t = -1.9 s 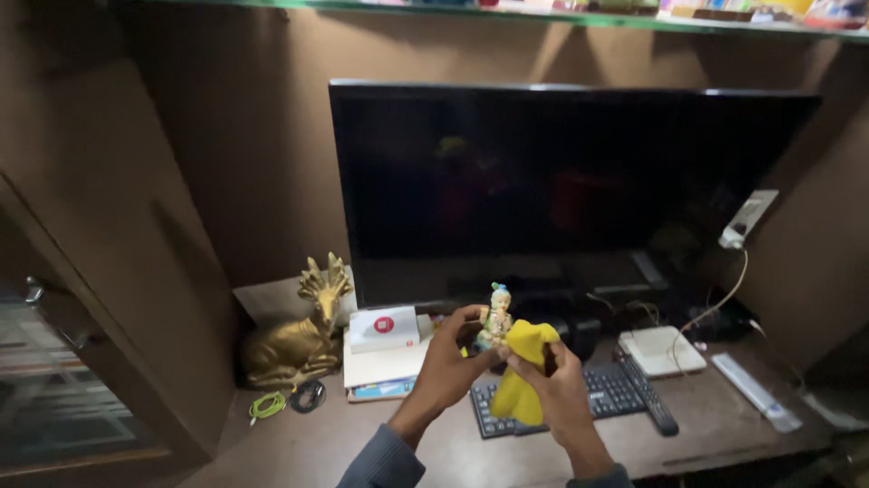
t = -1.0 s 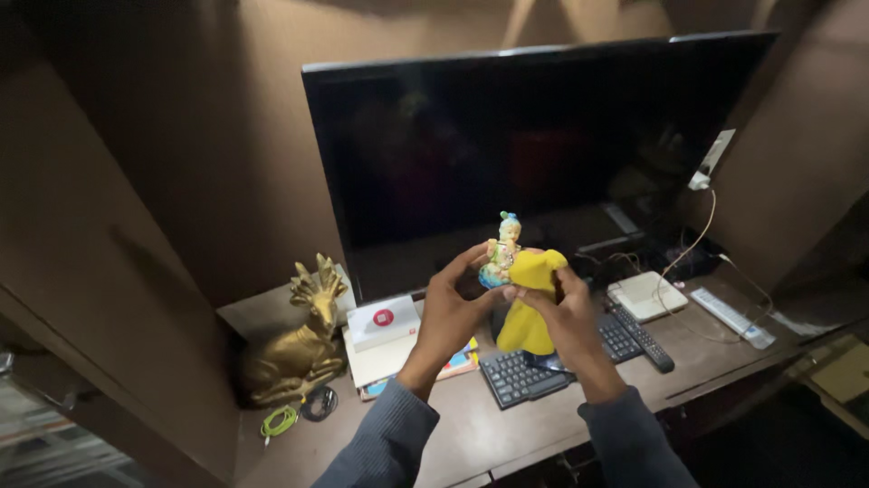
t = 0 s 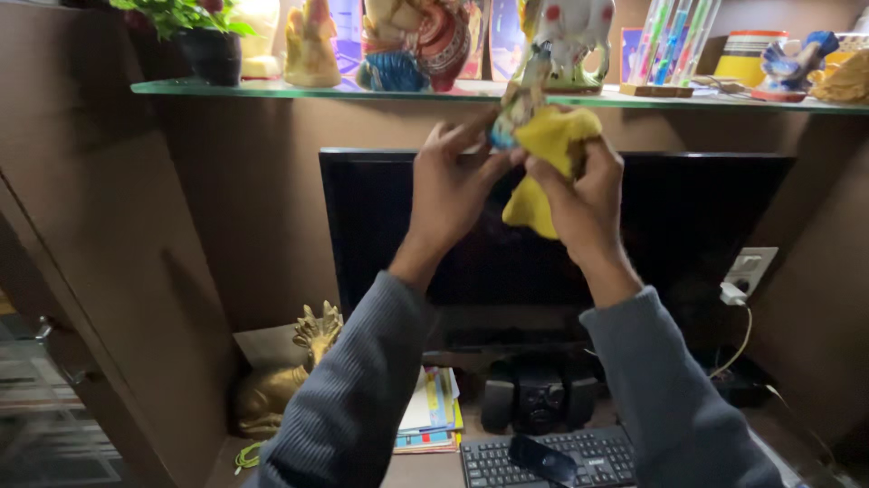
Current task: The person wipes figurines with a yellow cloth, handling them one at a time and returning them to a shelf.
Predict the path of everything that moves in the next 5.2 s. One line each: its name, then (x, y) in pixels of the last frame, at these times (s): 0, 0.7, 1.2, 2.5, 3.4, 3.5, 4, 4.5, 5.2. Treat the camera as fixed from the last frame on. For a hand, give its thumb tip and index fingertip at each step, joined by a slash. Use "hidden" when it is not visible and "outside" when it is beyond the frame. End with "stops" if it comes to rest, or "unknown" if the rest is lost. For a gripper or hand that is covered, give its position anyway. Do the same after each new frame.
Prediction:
small painted figurine with blue base: (521, 103) (518, 49) (517, 45) (517, 42) (524, 36) (521, 40) stops
yellow cloth: (546, 165) (564, 108) (562, 105) (560, 118) (655, 104) (659, 99) (650, 72) (650, 77) (664, 84)
white cow and calf figurine: (568, 37) (568, 37) (568, 37) (568, 37) (568, 37) (568, 37) (583, 18) (592, 20) (617, 19)
left hand: (516, 156)/(495, 109) (526, 94)/(500, 73) (515, 94)/(496, 65) (517, 85)/(498, 61) (538, 97)/(540, 89) (554, 112)/(558, 85) (595, 127)/(578, 82) (601, 132)/(594, 82) (524, 94)/(542, 70)
right hand: (530, 162)/(548, 117) (546, 86)/(562, 68) (543, 82)/(559, 62) (559, 95)/(562, 75) (657, 79)/(673, 51) (655, 71)/(669, 52) (619, 65)/(650, 35) (631, 65)/(655, 34) (644, 62)/(665, 35)

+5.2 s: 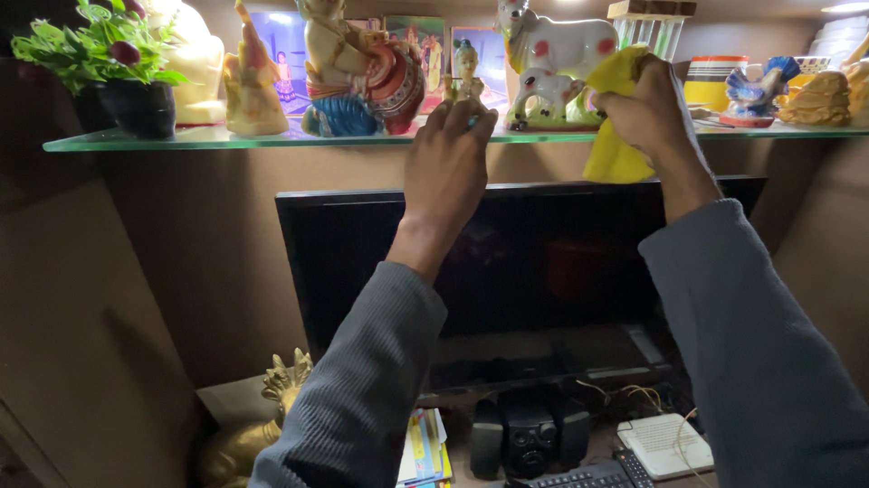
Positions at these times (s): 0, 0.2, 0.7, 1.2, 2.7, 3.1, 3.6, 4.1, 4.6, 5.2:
yellow cloth: (615, 118) (616, 118) (628, 121) (641, 128) (669, 142) (657, 218) (625, 384) (572, 480) outside outside
white cow and calf figurine: (557, 62) (559, 63) (567, 62) (588, 56) (613, 51) (559, 115) (531, 309) (488, 429) outside outside
left hand: (474, 138)/(490, 113) (475, 141)/(495, 113) (552, 164)/(547, 108) (570, 164)/(546, 93) (576, 145)/(579, 70) (554, 218)/(542, 116) (532, 366)/(511, 293) (499, 457)/(500, 418) outside outside
right hand: (593, 98)/(610, 71) (594, 95)/(606, 73) (605, 94)/(617, 81) (619, 100)/(634, 84) (652, 109)/(666, 99) (643, 177)/(656, 163) (610, 339)/(621, 331) (550, 438)/(567, 429) outside outside

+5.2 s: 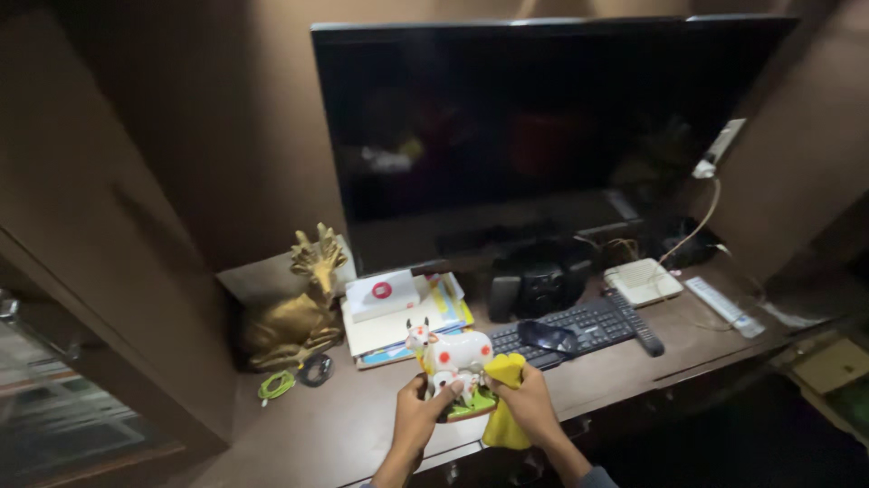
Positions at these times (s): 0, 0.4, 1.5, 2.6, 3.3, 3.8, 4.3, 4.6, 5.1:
yellow cloth: (505, 401) (458, 413) (461, 425) (402, 360) (431, 355) (402, 360) (430, 402) (430, 373) (415, 364)
white cow and calf figurine: (456, 367) (412, 376) (412, 395) (406, 394) (411, 378) (420, 399) (415, 397) (417, 387) (411, 384)
left hand: (457, 385)/(453, 381) (413, 395)/(409, 387) (418, 410)/(409, 399) (414, 405)/(408, 393) (414, 391)/(408, 373) (423, 408)/(418, 390) (425, 411)/(416, 393) (419, 404)/(411, 379) (411, 399)/(406, 383)
right hand: (489, 379)/(489, 371) (441, 392)/(445, 385) (440, 409)/(444, 400) (407, 373)/(400, 337) (430, 343)/(424, 323) (408, 365)/(402, 349) (430, 373)/(423, 353) (432, 355)/(427, 333) (416, 358)/(408, 340)

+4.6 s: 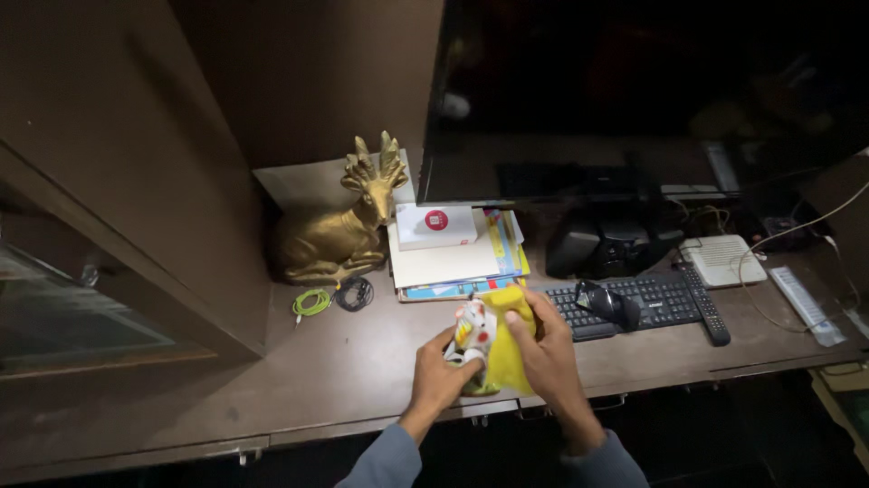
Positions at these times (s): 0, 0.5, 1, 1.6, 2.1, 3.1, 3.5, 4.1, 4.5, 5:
yellow cloth: (506, 336) (492, 324) (498, 341) (524, 379) (506, 381) (466, 368) (513, 327) (506, 329) (491, 326) (455, 285)
white cow and calf figurine: (478, 343) (470, 337) (464, 349) (488, 378) (473, 367) (457, 334) (466, 335) (469, 337) (472, 348) (477, 343)
left hand: (480, 361)/(471, 332) (470, 354)/(463, 334) (463, 366)/(457, 343) (489, 398)/(482, 368) (474, 388)/(476, 371) (461, 356)/(458, 341) (467, 350)/(467, 342) (464, 354)/(466, 339) (460, 360)/(469, 345) (474, 356)/(469, 343)
right hand: (512, 318)/(508, 291) (493, 318)/(486, 295) (505, 321)/(498, 299) (534, 350)/(525, 327) (513, 343)/(507, 334) (465, 329)/(462, 328) (517, 298)/(508, 288) (504, 314)/(495, 289) (481, 300)/(470, 291) (475, 296)/(459, 268)

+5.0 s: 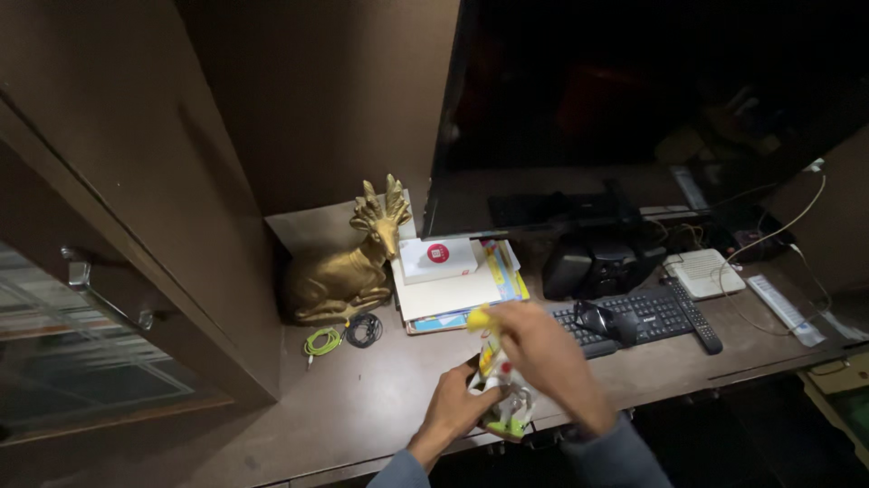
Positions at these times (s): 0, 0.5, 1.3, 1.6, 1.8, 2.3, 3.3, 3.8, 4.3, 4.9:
yellow cloth: (482, 323) (489, 335) (492, 401) (506, 404) (503, 398) (531, 384) (484, 383) (498, 368) (504, 353) (524, 357)
white cow and calf figurine: (502, 378) (497, 375) (486, 378) (476, 385) (475, 383) (489, 387) (497, 392) (486, 383) (484, 388) (498, 396)
left hand: (502, 391)/(493, 379) (497, 381)/(488, 361) (489, 399)/(484, 380) (482, 408)/(481, 387) (482, 405)/(483, 385) (490, 401)/(487, 378) (481, 395)/(488, 364) (487, 398)/(481, 363) (491, 406)/(469, 360) (493, 414)/(481, 366)
right hand: (503, 332)/(485, 306) (507, 343)/(493, 304) (505, 371)/(498, 348) (514, 381)/(507, 348) (513, 376)/(512, 354) (539, 363)/(533, 337) (515, 399)/(493, 380) (512, 396)/(496, 363) (513, 380)/(503, 353) (527, 380)/(517, 355)

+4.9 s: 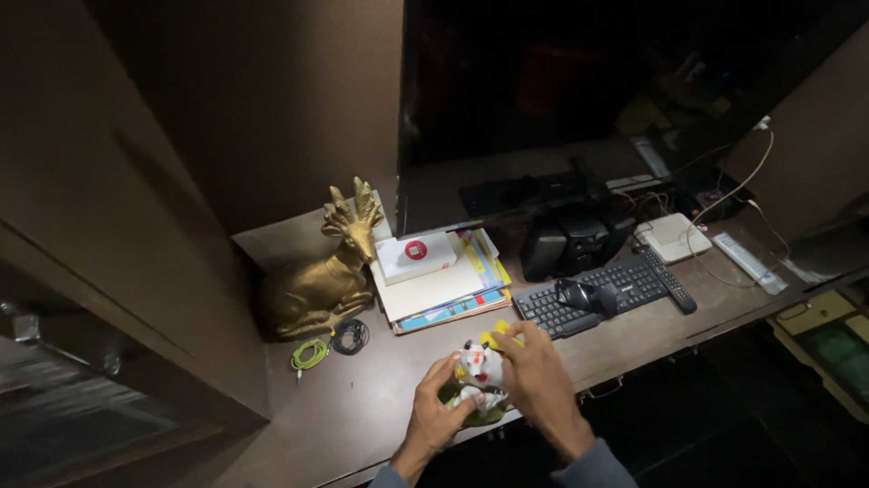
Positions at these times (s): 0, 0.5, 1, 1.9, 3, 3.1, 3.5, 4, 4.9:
yellow cloth: (501, 338) (501, 385) (516, 361) (506, 356) (481, 364) (482, 365) (550, 385) (580, 369) (531, 320)
white cow and calf figurine: (482, 378) (481, 379) (486, 370) (476, 359) (503, 356) (501, 355) (501, 360) (511, 363) (523, 373)
left hand: (479, 396)/(463, 352) (481, 399)/(471, 359) (489, 387)/(479, 358) (470, 370)/(465, 346) (498, 387)/(491, 351) (498, 386)/(490, 351) (499, 383)/(488, 349) (503, 378)/(492, 347) (525, 392)/(514, 354)
right hand: (507, 359)/(495, 336) (504, 378)/(497, 353) (521, 361)/(522, 334) (514, 384)/(500, 356) (495, 378)/(485, 357) (494, 379)/(484, 359) (553, 358)/(551, 332) (604, 338)/(592, 315) (531, 328)/(532, 286)

